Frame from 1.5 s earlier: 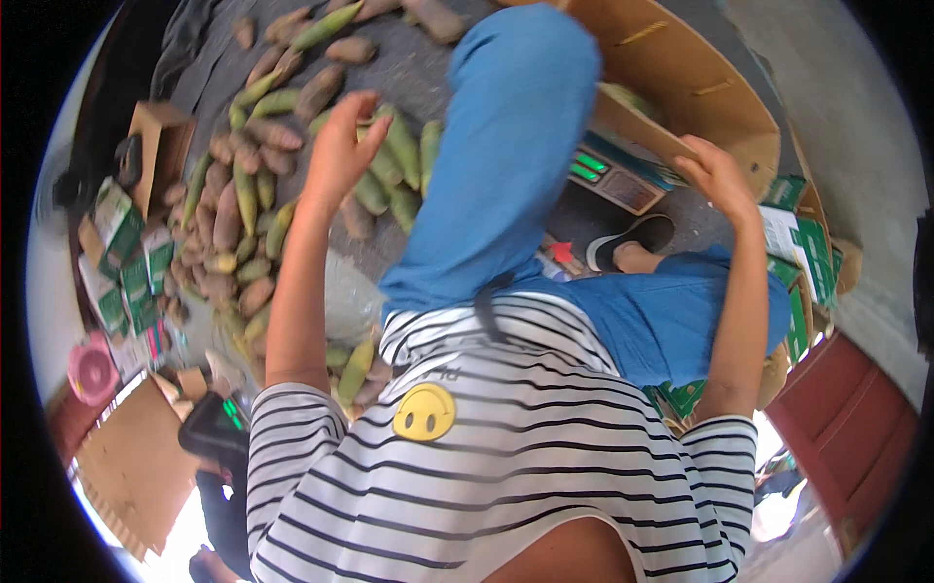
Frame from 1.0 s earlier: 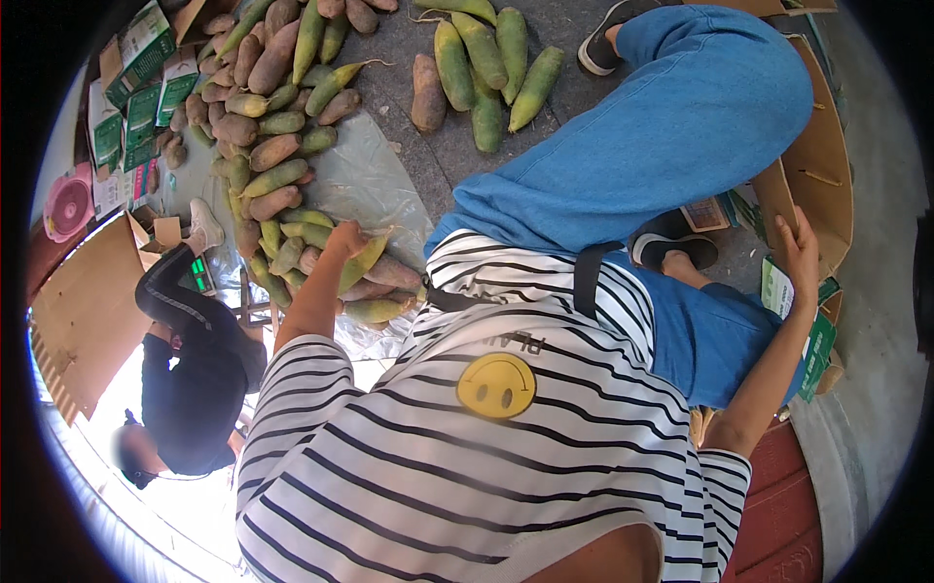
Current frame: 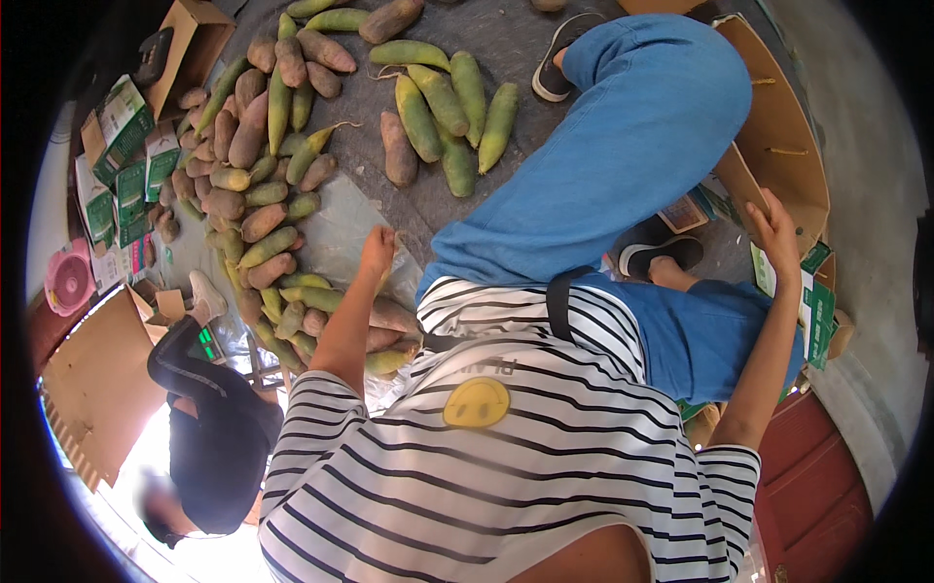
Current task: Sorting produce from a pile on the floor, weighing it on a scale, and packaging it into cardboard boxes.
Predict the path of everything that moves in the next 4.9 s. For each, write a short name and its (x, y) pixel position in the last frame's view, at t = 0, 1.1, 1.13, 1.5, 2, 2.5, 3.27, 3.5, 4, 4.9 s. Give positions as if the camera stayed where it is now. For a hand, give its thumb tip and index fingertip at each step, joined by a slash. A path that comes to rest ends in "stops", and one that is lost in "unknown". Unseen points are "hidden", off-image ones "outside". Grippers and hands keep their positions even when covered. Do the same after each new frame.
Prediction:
yellow-green radish: (384, 271) (776, 104) (766, 113) (708, 132) stops
large purple radish: (391, 315) (391, 315) (391, 315) (391, 315) (391, 315) (386, 327) (409, 287) (408, 274) (412, 47) (696, 92)
right hand: (753, 204)/(755, 191) (745, 200)/(746, 188) (744, 201)/(745, 189) (741, 200)/(743, 185) (749, 204)/(750, 192) (747, 201)/(746, 190) (751, 201)/(750, 189) (752, 205)/(752, 193) (744, 203)/(746, 189) (728, 200)/(731, 184)

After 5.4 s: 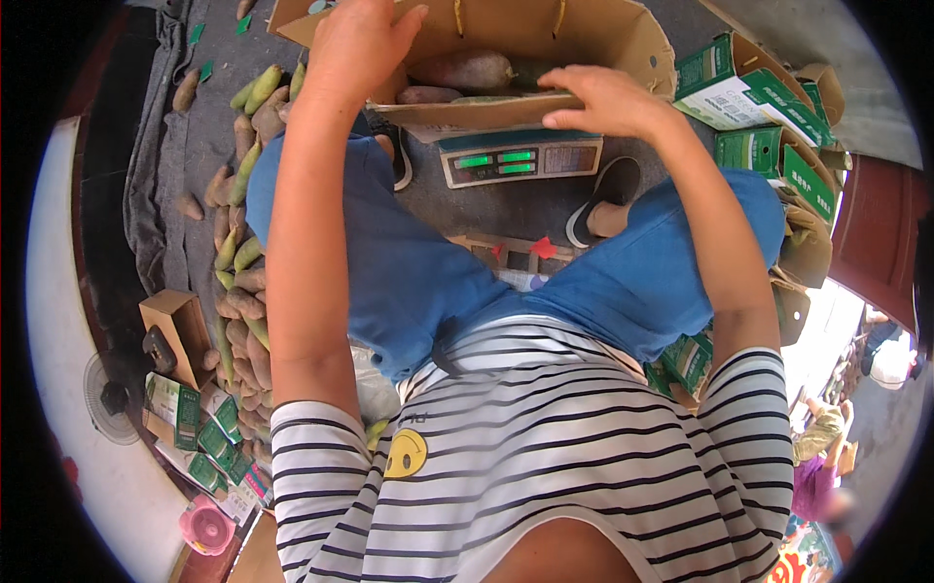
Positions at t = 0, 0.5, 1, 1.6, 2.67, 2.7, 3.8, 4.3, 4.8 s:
green radish: hidden hidden hidden hidden (340, 253) (334, 248) (535, 83) stops
left hand: (423, 8)/outside (433, 19)/outside (445, 52)/(433, 16) (206, 17)/outside (337, 257)/(345, 261) (329, 259)/(340, 259) (270, 166)/(256, 149) (350, 241)/(349, 234) (371, 277)/(367, 272)
right hand: (555, 116)/(550, 82) (556, 97)/(570, 76) (569, 110)/(583, 92) (575, 110)/(575, 86) (580, 112)/(585, 97) (581, 112)/(588, 98) (573, 118)/(576, 99) (569, 104)/(580, 77) (590, 111)/(590, 97)

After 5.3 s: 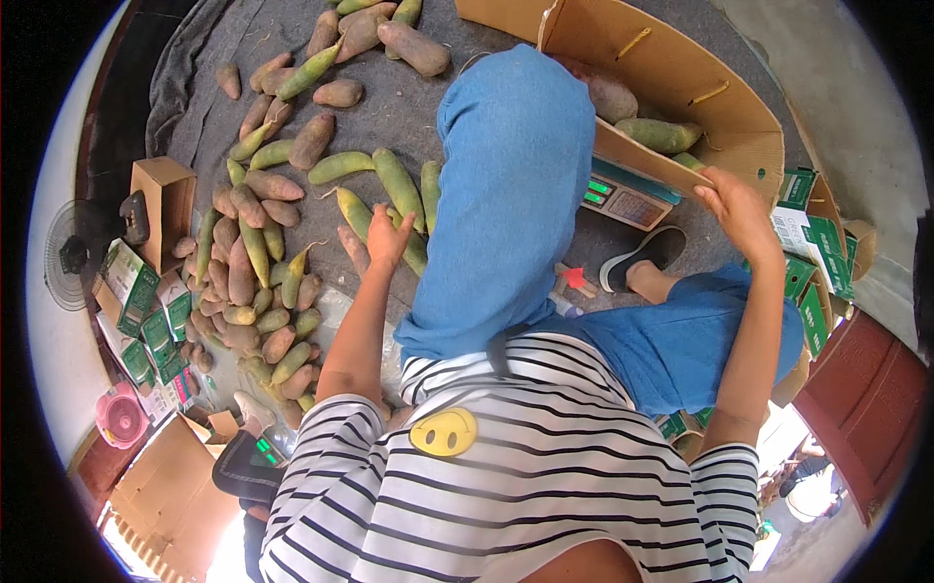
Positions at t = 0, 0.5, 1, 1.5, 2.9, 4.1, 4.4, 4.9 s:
long green radish: (398, 187) (384, 154) (365, 111) (703, 125) (677, 111) stops
left hand: (412, 216)/(387, 208) (419, 193)/(395, 191) (354, 142)/(362, 130) (681, 92)/(713, 55) (654, 119)/(661, 92) (674, 106)/(685, 76) (678, 104)/(683, 76) (649, 96)/(651, 72)
right hand: (703, 189)/(706, 174) (693, 189)/(697, 178) (687, 192)/(696, 187) (680, 185)/(685, 179) (691, 188)/(703, 174) (674, 183)/(685, 167) (678, 182)/(687, 168) (686, 189)/(698, 175)

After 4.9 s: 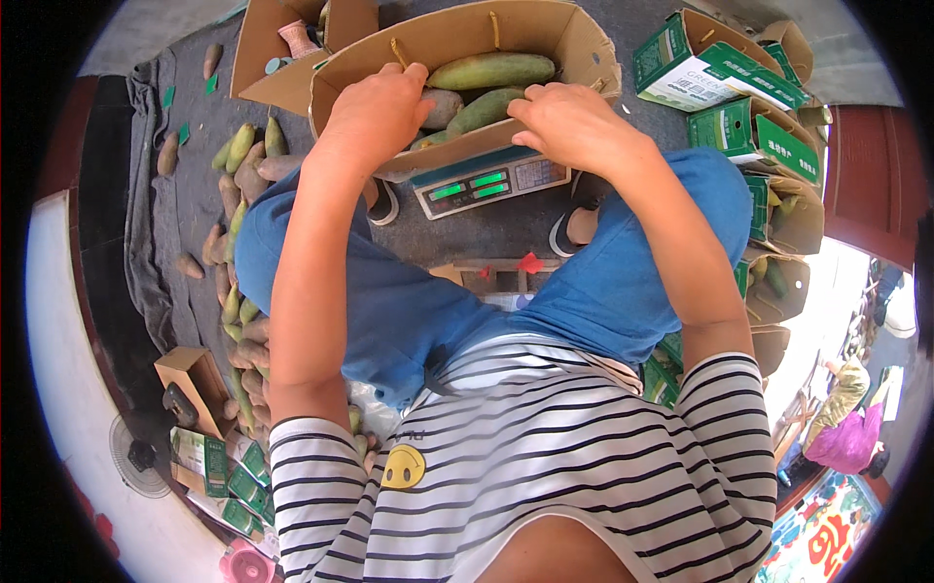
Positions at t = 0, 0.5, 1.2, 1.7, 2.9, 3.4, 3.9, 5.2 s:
left hand: (422, 97)/(412, 76) (426, 78)/(418, 54) (430, 100)/(419, 77) (431, 101)/(418, 80) (440, 107)/(429, 87) (440, 109)/(432, 84) (440, 110)/(433, 85) (457, 101)/(431, 83)

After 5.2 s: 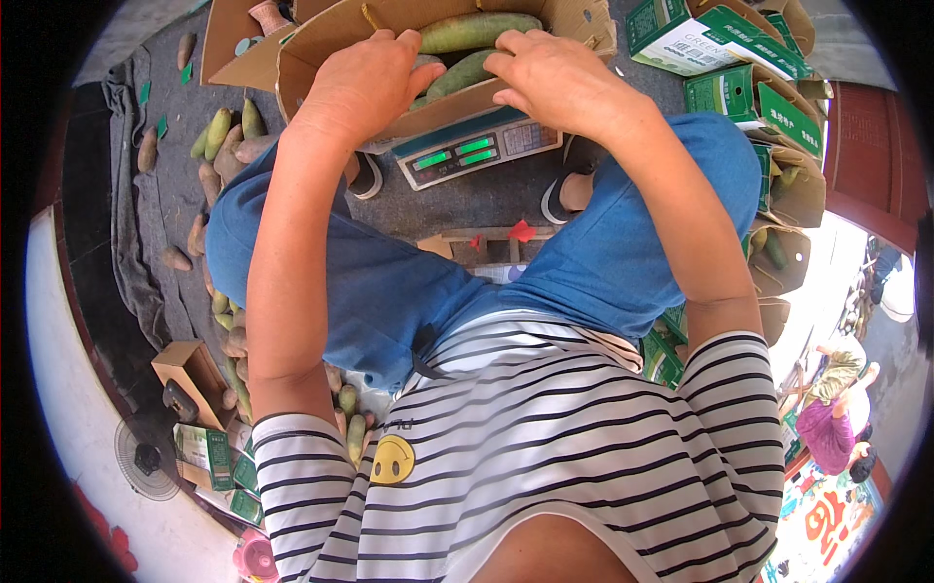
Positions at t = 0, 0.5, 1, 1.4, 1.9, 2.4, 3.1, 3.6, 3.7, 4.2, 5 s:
left hand: (433, 65)/(405, 48) (425, 67)/(403, 50) (428, 67)/(404, 47) (425, 65)/(408, 41) (414, 80)/(404, 54) (399, 12)/outside (423, 78)/(406, 35) (413, 62)/(403, 29) (401, 51)/(390, 18) (399, 64)/(402, 37) outside
right hand: (504, 93)/(501, 68) (507, 95)/(505, 71) (506, 95)/(505, 73) (509, 95)/(509, 72) (503, 106)/(506, 82) (506, 105)/(508, 84) (505, 104)/(509, 83) (465, 105)/(471, 85) (454, 103)/(460, 84) (434, 88)/(436, 78) (337, 56)/outside

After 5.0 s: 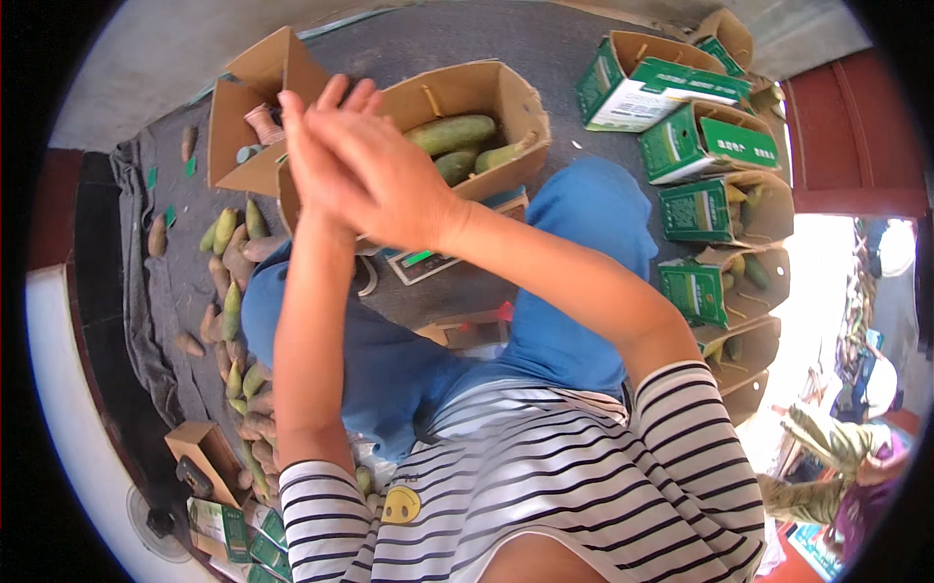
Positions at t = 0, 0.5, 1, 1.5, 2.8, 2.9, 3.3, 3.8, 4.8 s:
left hand: (282, 95)/(347, 82) (331, 77)/(315, 56) (413, 185)/(399, 172) (414, 188)/(403, 173) (435, 210)/(433, 181) (434, 210)/(432, 181) (424, 210)/(426, 197) (438, 213)/(432, 187) (444, 209)/(433, 192)
right hand: (321, 194)/(314, 106) (379, 189)/(380, 147) (427, 242)/(436, 228) (436, 243)/(437, 234) (509, 112)/(513, 98) (489, 119)/(496, 105) (447, 209)/(446, 205) (441, 181)/(435, 173) (449, 160)/(459, 152)

